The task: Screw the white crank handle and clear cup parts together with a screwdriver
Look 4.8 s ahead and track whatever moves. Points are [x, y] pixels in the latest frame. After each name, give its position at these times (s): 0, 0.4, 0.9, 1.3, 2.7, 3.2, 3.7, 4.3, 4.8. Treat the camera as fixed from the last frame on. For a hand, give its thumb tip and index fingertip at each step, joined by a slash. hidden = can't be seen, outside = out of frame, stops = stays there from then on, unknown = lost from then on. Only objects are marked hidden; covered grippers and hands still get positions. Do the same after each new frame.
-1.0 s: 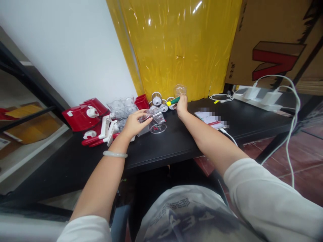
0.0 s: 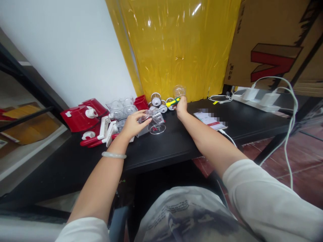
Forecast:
left hand: [151, 119]/[149, 117] [151, 119]/[149, 117] [151, 119]/[149, 118] [150, 119]/[149, 118] [148, 121]/[140, 114] [142, 114]/[143, 113] stops

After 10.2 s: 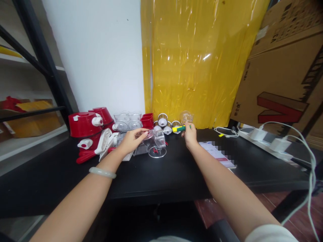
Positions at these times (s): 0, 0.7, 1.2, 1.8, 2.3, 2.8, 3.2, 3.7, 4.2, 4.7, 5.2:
right hand: [185, 120]/[185, 125] [186, 124]/[184, 124] [188, 126]/[183, 124] [186, 121]/[184, 125] [187, 125]/[183, 124] [188, 124]/[183, 124] [186, 122]/[184, 123] [187, 125]/[184, 122] [184, 120]/[185, 123] [187, 125]/[184, 124] [185, 120]/[184, 125]

